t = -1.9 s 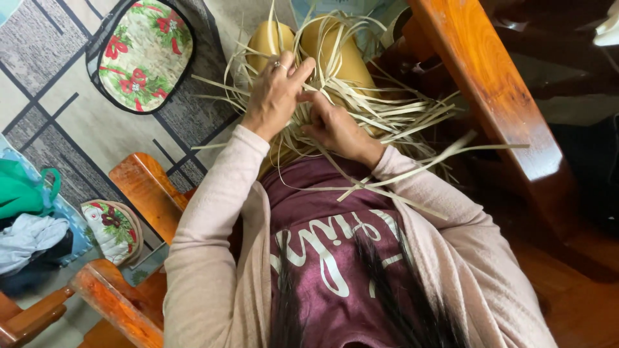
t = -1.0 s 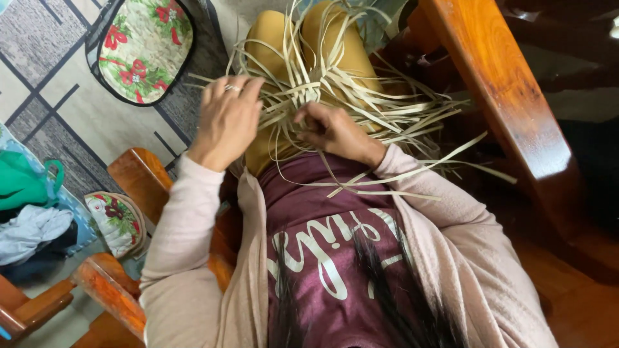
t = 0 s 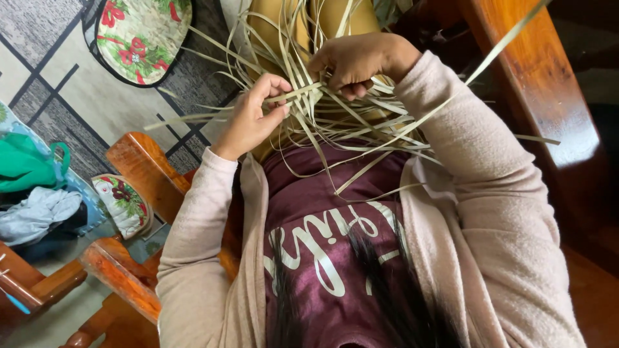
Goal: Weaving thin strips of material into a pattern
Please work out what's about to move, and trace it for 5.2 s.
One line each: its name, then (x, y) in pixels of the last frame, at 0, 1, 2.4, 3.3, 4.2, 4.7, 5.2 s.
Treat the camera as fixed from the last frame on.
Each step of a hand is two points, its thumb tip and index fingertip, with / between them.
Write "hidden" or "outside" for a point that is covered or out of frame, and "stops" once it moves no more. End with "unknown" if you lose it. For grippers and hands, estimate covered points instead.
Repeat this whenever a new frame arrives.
left hand: (288, 108)/(290, 95) (297, 99)/(288, 100) (298, 102)/(298, 104) (310, 105)/(304, 109) (307, 101)/(306, 103) (309, 102)/(303, 102) (303, 92)/(304, 95)
right hand: (333, 91)/(310, 82) (326, 99)/(311, 94) (294, 95)/(308, 89) (285, 82)/(290, 70) (307, 99)/(305, 81) (300, 97)/(303, 80) (308, 112)/(311, 102)

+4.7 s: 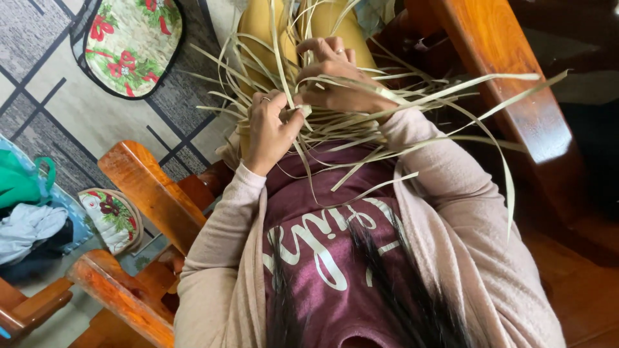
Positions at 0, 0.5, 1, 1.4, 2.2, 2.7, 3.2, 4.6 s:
pale palm-strip weaving with loose ends: (304, 102) (304, 94) (302, 96) (304, 99) (300, 92) (310, 84) (309, 90) (282, 102)
left hand: (305, 107)/(299, 108) (299, 98)/(300, 101) (303, 104)/(288, 118) (304, 105)/(294, 107) (304, 91)/(296, 102) (309, 91)/(304, 96) (323, 98)/(313, 106) (291, 101)/(263, 62)
right hand: (296, 103)/(298, 87) (305, 117)/(307, 107) (293, 85)/(295, 77) (295, 85)/(287, 59) outside (348, 106)/(346, 106) (308, 104)/(314, 105) (307, 134)/(289, 106)

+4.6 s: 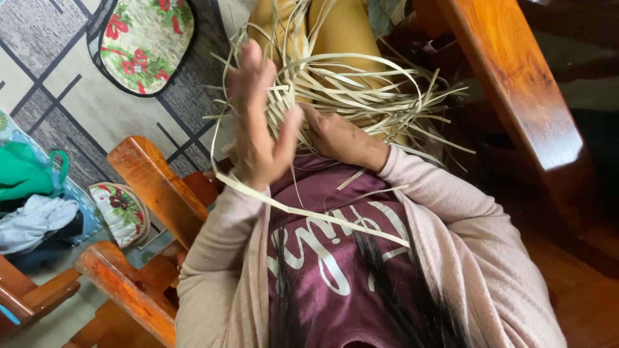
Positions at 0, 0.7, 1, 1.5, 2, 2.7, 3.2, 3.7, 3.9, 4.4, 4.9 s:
pale palm-strip weaving with loose ends: (288, 104) (285, 107) (284, 105) (289, 109) (289, 105) (296, 104) stops
left hand: (297, 104)/(270, 66) (274, 108)/(272, 113) (282, 111)/(288, 117) (279, 114)/(278, 113) (288, 114)/(286, 117) (297, 112)/(290, 115) (295, 112)/(298, 115) (315, 116)/(308, 119) (312, 112)/(307, 116) (301, 108)/(301, 111) (315, 110)/(300, 118)
right hand: (312, 137)/(295, 108) (307, 121)/(298, 110) (287, 124)/(283, 121) (282, 105)/(285, 107) (302, 137)/(290, 126) (293, 108)/(295, 97) (302, 119)/(300, 112) (308, 102)/(308, 95) (310, 86)/(319, 83) (303, 105)/(314, 96) (491, 72)/outside

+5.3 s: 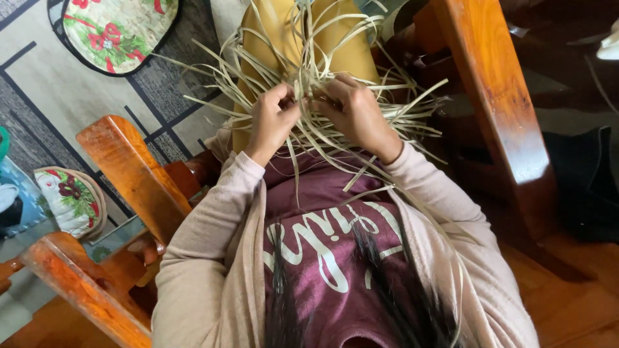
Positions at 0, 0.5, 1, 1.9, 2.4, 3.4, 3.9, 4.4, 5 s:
pale palm-strip weaving with loose ends: (304, 93) (303, 93) (296, 101) (310, 99) (298, 101) (299, 104) (285, 102) (275, 113) (279, 112)
left hand: (313, 97)/(306, 100) (303, 87)/(305, 94) (258, 12)/outside (314, 96)/(324, 76) (224, 78)/(223, 73) (288, 100)/(285, 98) (268, 107)/(262, 103) (262, 111)/(265, 110) (274, 115)/(279, 121)
right hand: (311, 106)/(315, 96) (309, 103)/(316, 99) (310, 103)/(320, 104) (311, 103)/(326, 97) (311, 104)/(314, 97) (342, 67)/(369, 23) (303, 121)/(297, 101) (382, 23)/(367, 36) (278, 115)/(287, 113)

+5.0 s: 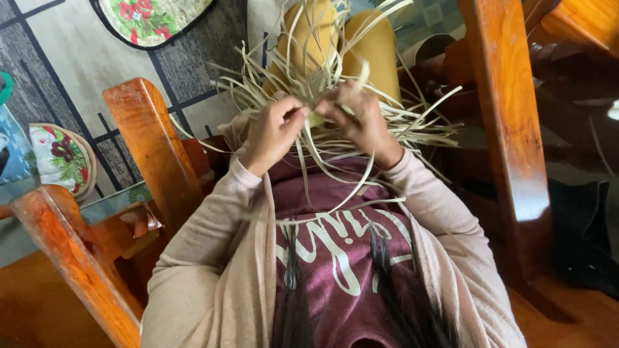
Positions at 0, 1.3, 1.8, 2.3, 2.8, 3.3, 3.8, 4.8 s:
pale palm-strip weaving with loose ends: (311, 108) (324, 119) (323, 115) (331, 115) (328, 105) (342, 94) (335, 101) (330, 101)
left hand: (305, 111)/(308, 117) (320, 118)/(315, 122) (315, 112)/(313, 118) (330, 120)/(328, 122) (322, 102)/(325, 109) (345, 103)/(336, 109) (337, 92)/(326, 106) (327, 90)/(320, 86)
right hand: (312, 110)/(321, 110) (314, 101)/(329, 93) (324, 126)/(339, 104) (340, 102)/(343, 101) (323, 92)/(340, 83) (335, 114)/(339, 115) (328, 150)/(323, 141) (315, 144)/(313, 138)

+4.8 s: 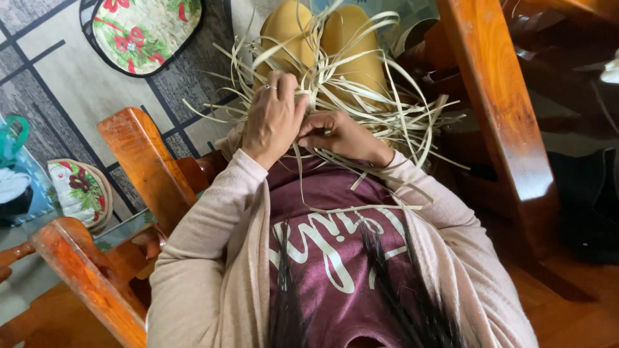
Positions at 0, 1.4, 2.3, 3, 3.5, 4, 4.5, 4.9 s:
left hand: (305, 93)/(298, 89) (305, 112)/(304, 108) (309, 117)/(305, 120) (306, 107)/(305, 110) (307, 103)/(306, 107) (308, 108)/(305, 105) (296, 100)/(298, 112) (304, 105)/(303, 110)
right hand: (298, 146)/(296, 141) (309, 106)/(314, 92) (302, 95)/(303, 89) (314, 128)/(320, 127) (317, 91)/(312, 87) (304, 86)/(311, 83) (300, 84)/(322, 85) (301, 89)/(320, 96)

